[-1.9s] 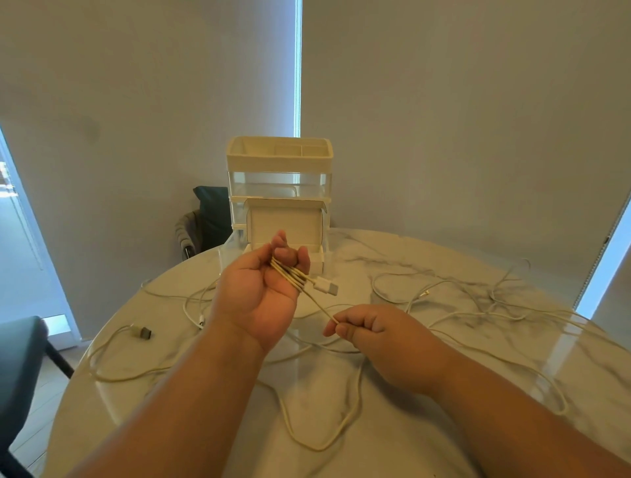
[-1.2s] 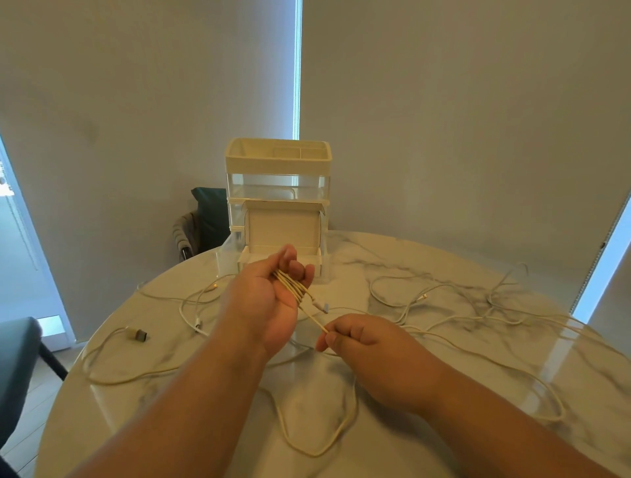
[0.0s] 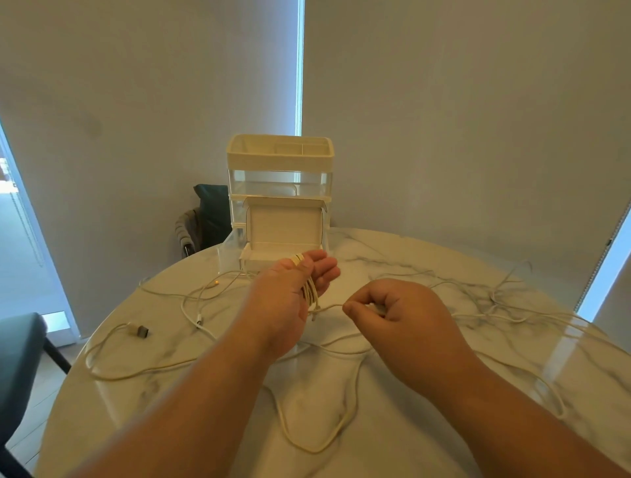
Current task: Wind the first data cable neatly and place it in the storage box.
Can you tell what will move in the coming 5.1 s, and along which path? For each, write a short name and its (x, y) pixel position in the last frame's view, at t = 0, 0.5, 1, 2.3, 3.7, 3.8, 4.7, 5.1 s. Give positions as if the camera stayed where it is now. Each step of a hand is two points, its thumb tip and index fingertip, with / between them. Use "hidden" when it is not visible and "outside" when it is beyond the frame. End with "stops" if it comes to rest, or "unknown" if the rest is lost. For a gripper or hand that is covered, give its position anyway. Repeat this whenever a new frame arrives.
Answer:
white USB data cable (first): (310, 286) (352, 324) (359, 336) (340, 309) (343, 314) (342, 319) (349, 312) (343, 310)
left hand: (307, 258)/(326, 254) (371, 310)/(377, 317) (366, 315)/(391, 329) (329, 265)/(339, 280) (341, 279)/(356, 296) (344, 283)/(359, 302) (332, 282)/(342, 290) (333, 278)/(343, 287)
right hand: (348, 300)/(345, 313) (363, 293)/(358, 307) (369, 294)/(365, 302) (341, 315)/(321, 321) (342, 293)/(331, 316) (344, 295)/(333, 320) (353, 302)/(342, 324) (349, 319)/(342, 331)

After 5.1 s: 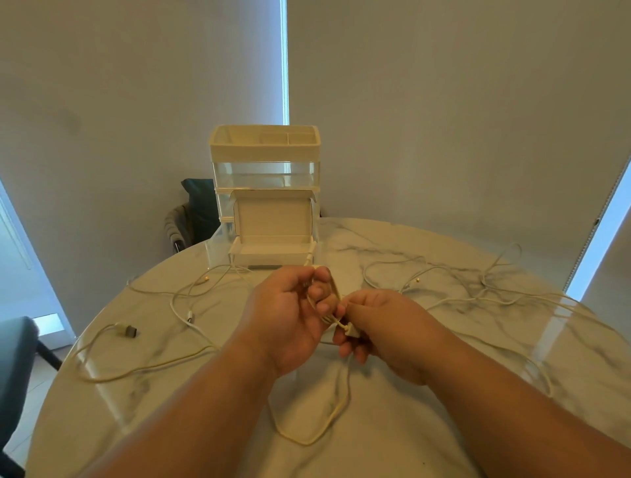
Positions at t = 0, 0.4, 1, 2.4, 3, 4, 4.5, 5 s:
white USB data cable (first): (331, 301) (345, 317) (323, 336) (326, 287) (337, 319) (332, 311) (333, 317) (338, 304)
left hand: (319, 270)/(330, 278) (338, 281)/(349, 291) (349, 303)/(356, 318) (314, 248)/(337, 270) (339, 290)/(346, 300) (329, 283)/(338, 300) (335, 280)/(337, 297) (338, 285)/(338, 296)
right hand: (339, 309)/(331, 322) (353, 280)/(351, 254) (344, 299)/(330, 298) (326, 305)/(317, 298) (349, 286)/(322, 269) (320, 317)/(308, 300) (327, 309)/(331, 304) (336, 313)/(338, 305)

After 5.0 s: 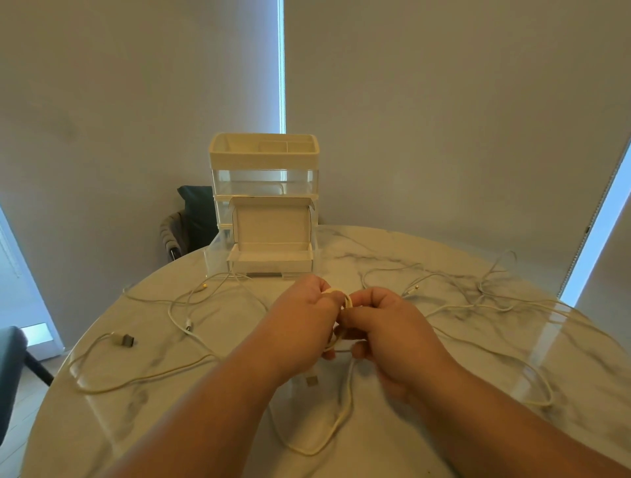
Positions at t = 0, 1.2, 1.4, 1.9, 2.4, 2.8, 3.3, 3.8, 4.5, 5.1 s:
white USB data cable (first): (340, 310) (327, 304) (318, 293) (330, 300) (336, 299) (344, 302) (338, 305) (333, 296) (316, 294) (324, 291)
left hand: (340, 292)/(340, 303) (315, 274)/(322, 283) (300, 264)/(307, 273) (312, 270)/(320, 279) (320, 275)/(332, 291) (327, 279)/(339, 305) (320, 274)/(334, 297) (313, 281)/(331, 295) (305, 295)/(313, 297) (316, 276)/(327, 278)
right hand: (339, 320)/(340, 312) (328, 298)/(338, 315) (315, 342)/(323, 340) (325, 326)/(312, 318) (331, 321)/(336, 304) (332, 322)/(351, 300) (335, 326)/(358, 289) (323, 324)/(327, 288) (331, 301)/(331, 304) (351, 286)/(348, 290)

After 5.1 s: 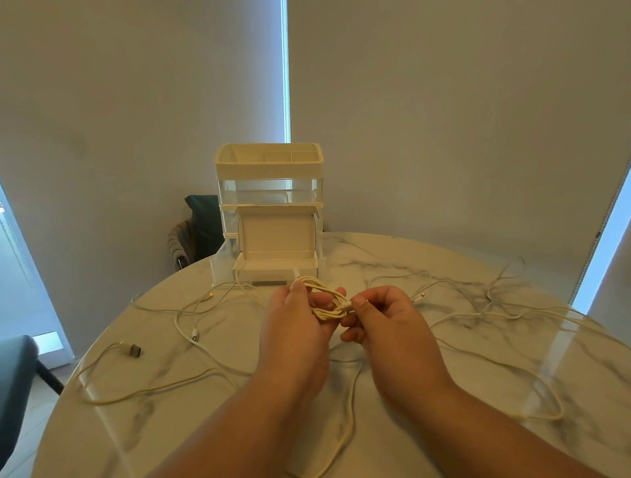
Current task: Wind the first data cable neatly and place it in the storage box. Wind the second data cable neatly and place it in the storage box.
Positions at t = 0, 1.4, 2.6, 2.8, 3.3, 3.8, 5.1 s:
white USB data cable (first): (328, 301) (335, 299) (299, 247) (297, 253) (298, 262) stops
white USB data cable (second): (330, 461) (330, 461) (330, 461) (330, 461) (330, 461) (330, 461) (369, 459)
left hand: (320, 286)/(331, 287) (307, 293)/(311, 282) (263, 263)/(260, 250) (262, 263)/(258, 250) (262, 263)/(260, 251) (241, 255)/(252, 247) (332, 412)/(327, 399)
right hand: (356, 296)/(353, 300) (338, 318)/(349, 275) (297, 254)/(304, 232) (298, 259)/(300, 239) (305, 256)/(297, 244) (293, 239)/(293, 247) (332, 431)/(337, 375)

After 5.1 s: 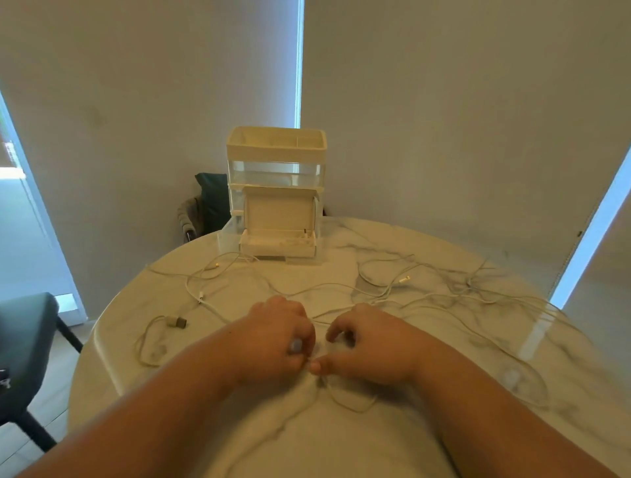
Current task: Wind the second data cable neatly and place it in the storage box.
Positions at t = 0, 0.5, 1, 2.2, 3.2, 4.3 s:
white USB data cable (second): (340, 399) (337, 310) (334, 312) (344, 266) (352, 250) (335, 310)
left hand: (313, 362)/(311, 355) (288, 313)/(287, 313) (297, 308)/(296, 314) (287, 279)/(292, 286) (288, 235)/(297, 241) (348, 259)/(357, 296)
right hand: (310, 373)/(322, 336) (381, 312)/(408, 316) (369, 295)/(386, 256) (383, 256)/(379, 265) (387, 287)/(379, 280) (318, 331)/(331, 322)

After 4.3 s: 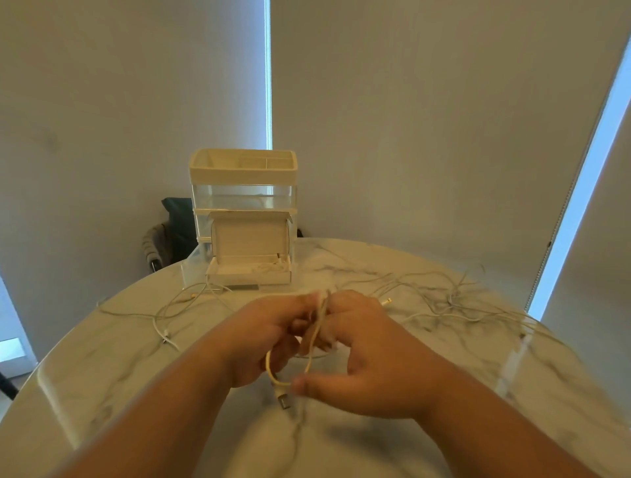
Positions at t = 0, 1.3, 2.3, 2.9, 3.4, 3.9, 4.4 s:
white USB data cable (second): (312, 345) (332, 363) (307, 361) (308, 355) (322, 303) (332, 275) (310, 324)
left hand: (322, 290)/(334, 331) (331, 332)/(337, 347) (318, 296)/(322, 320) (298, 286)/(298, 292) (293, 274)/(287, 309) (280, 260)/(301, 278) (321, 284)/(337, 299)
right hand: (290, 381)/(305, 368) (328, 282)/(316, 285) (311, 324)/(310, 299) (316, 371)/(301, 306) (326, 311)/(333, 321) (341, 295)/(365, 277) (333, 283)/(318, 275)

